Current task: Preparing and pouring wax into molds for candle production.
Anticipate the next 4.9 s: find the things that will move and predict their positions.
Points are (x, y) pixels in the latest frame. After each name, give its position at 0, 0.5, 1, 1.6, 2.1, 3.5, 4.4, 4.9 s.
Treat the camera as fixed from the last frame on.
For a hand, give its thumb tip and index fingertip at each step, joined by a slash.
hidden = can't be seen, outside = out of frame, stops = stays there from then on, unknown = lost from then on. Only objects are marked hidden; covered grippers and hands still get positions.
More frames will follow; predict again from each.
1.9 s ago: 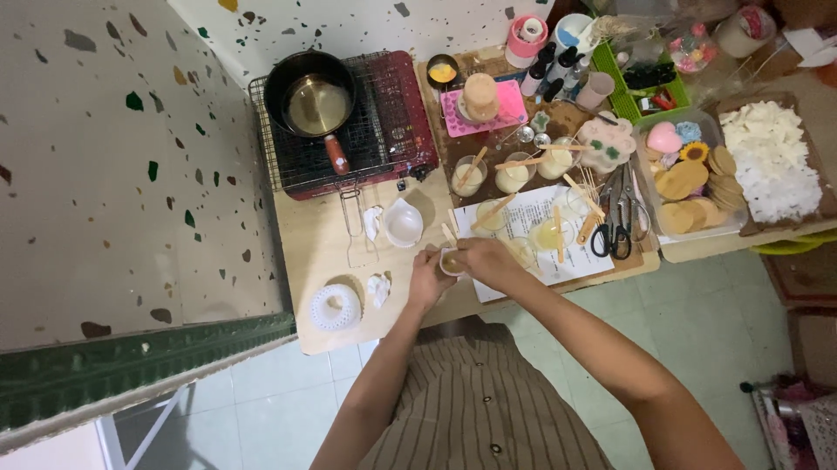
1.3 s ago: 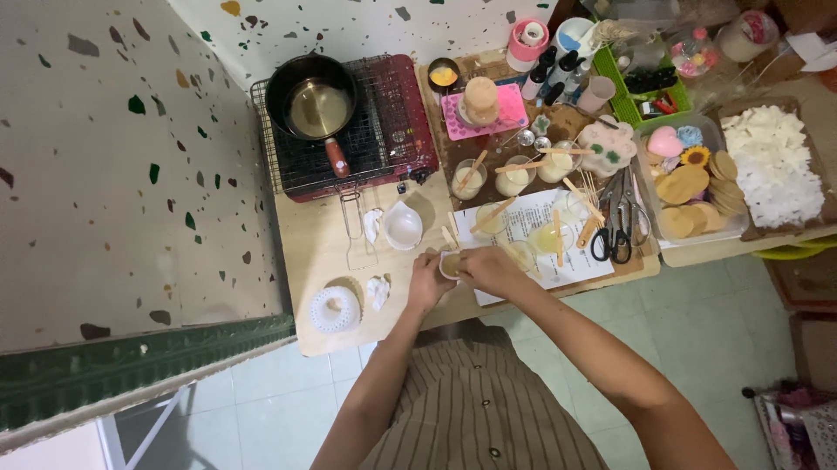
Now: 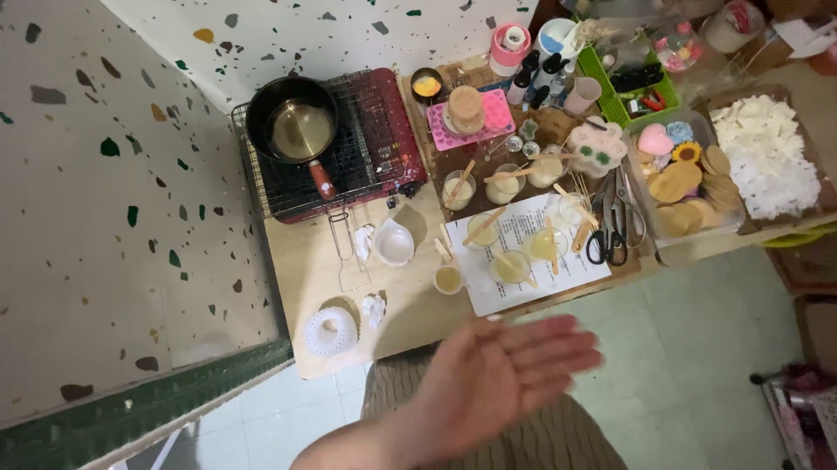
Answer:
small plastic cup of wax: (447, 278) (447, 278) (447, 278) (447, 278) (443, 282) (436, 288) stops
left hand: (498, 317)/(571, 323) (547, 380)/(656, 412) (503, 358)/(583, 373) (432, 322)/(427, 305) (460, 301)/(445, 266) (459, 296)/(449, 274) stops

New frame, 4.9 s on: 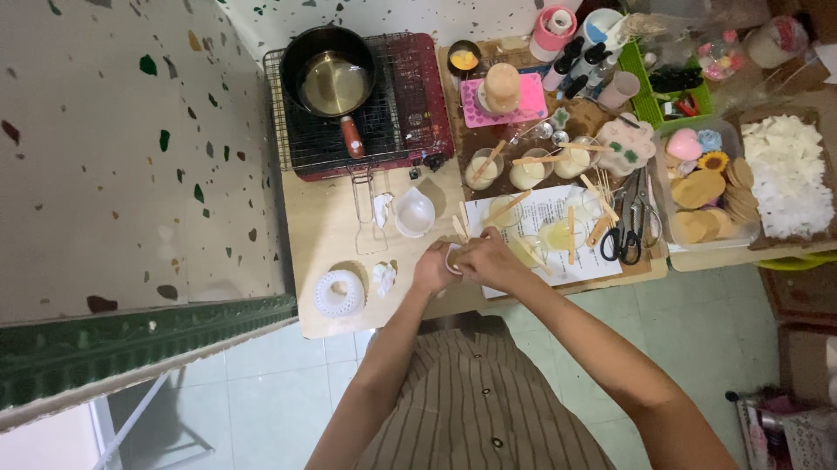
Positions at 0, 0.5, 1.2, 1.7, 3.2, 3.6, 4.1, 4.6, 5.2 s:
small metal spoon: hidden hidden hidden hidden hidden (468, 261) (484, 267) (434, 209) (417, 220)
left hand: (462, 277)/(455, 252) (463, 276)/(458, 252) (461, 277)/(459, 254) (460, 276)/(458, 256) (462, 276)/(457, 251) (459, 276)/(457, 251) (458, 276)/(456, 247) (443, 275)/(444, 248) (443, 273)/(446, 245)
right hand: (463, 270)/(465, 265) (463, 270)/(463, 267) (459, 266)/(465, 267) (463, 264)/(464, 262) (462, 266)/(464, 264) (477, 271)/(474, 265) (505, 292)/(502, 282) (460, 215)/(456, 211) (453, 280)/(471, 253)

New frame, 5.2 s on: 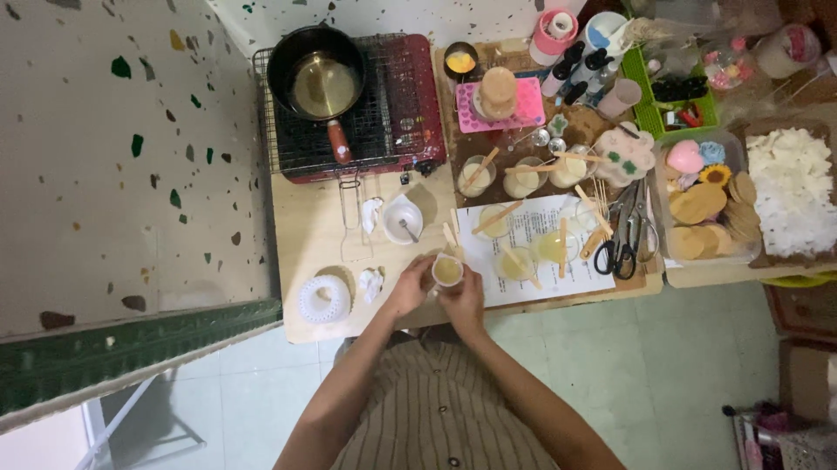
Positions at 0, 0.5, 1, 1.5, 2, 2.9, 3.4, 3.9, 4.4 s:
small plastic cup of wax: (447, 270) (447, 270) (472, 283) (588, 300) (671, 289) (659, 274) (618, 254) (602, 239) (600, 237)
left hand: (432, 282)/(436, 254) (431, 287)/(436, 256) (451, 287)/(459, 264) (572, 298)/(571, 273) (655, 291)/(646, 265) (652, 282)/(634, 258) (589, 306)/(585, 292) (527, 335)/(525, 323) (519, 337)/(518, 326)
right hand: (442, 290)/(461, 263) (434, 280)/(454, 257) (461, 292)/(480, 270) (576, 318)/(615, 300) (681, 313)/(705, 298) (680, 299)/(693, 286) (639, 274)/(646, 263) (618, 252)/(622, 244) (614, 246)/(618, 238)

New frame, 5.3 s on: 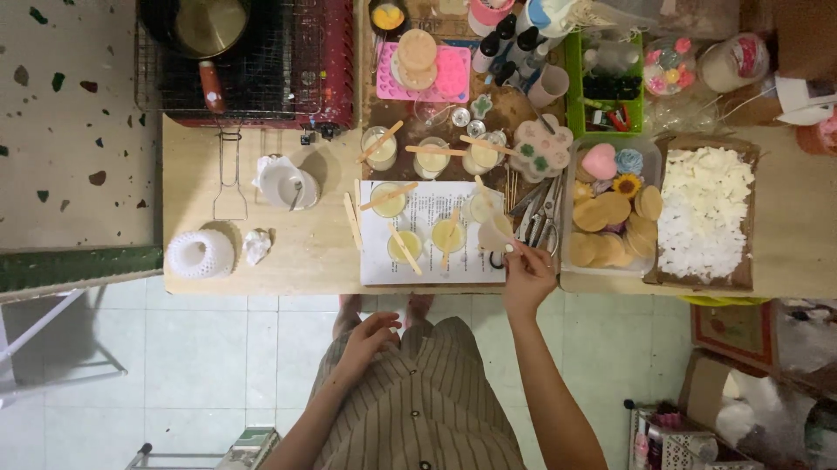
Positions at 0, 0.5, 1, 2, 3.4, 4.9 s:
small plastic cup of wax: (494, 235) (567, 236) (531, 319) (298, 233) (298, 241) (298, 241)
crumpled white tissue: (256, 244) (256, 244) (256, 244) (256, 244) (310, 333) hidden
left hand: (388, 330)/(395, 318) (356, 343)/(336, 335) (297, 334)/(298, 336) (175, 366)/(174, 367) (298, 338)/(303, 340) outside
right hand: (513, 248)/(517, 241) (590, 258)/(599, 252) (565, 338)/(573, 331) (321, 246)/(324, 240) (303, 359)/(300, 334) outside/(497, 469)

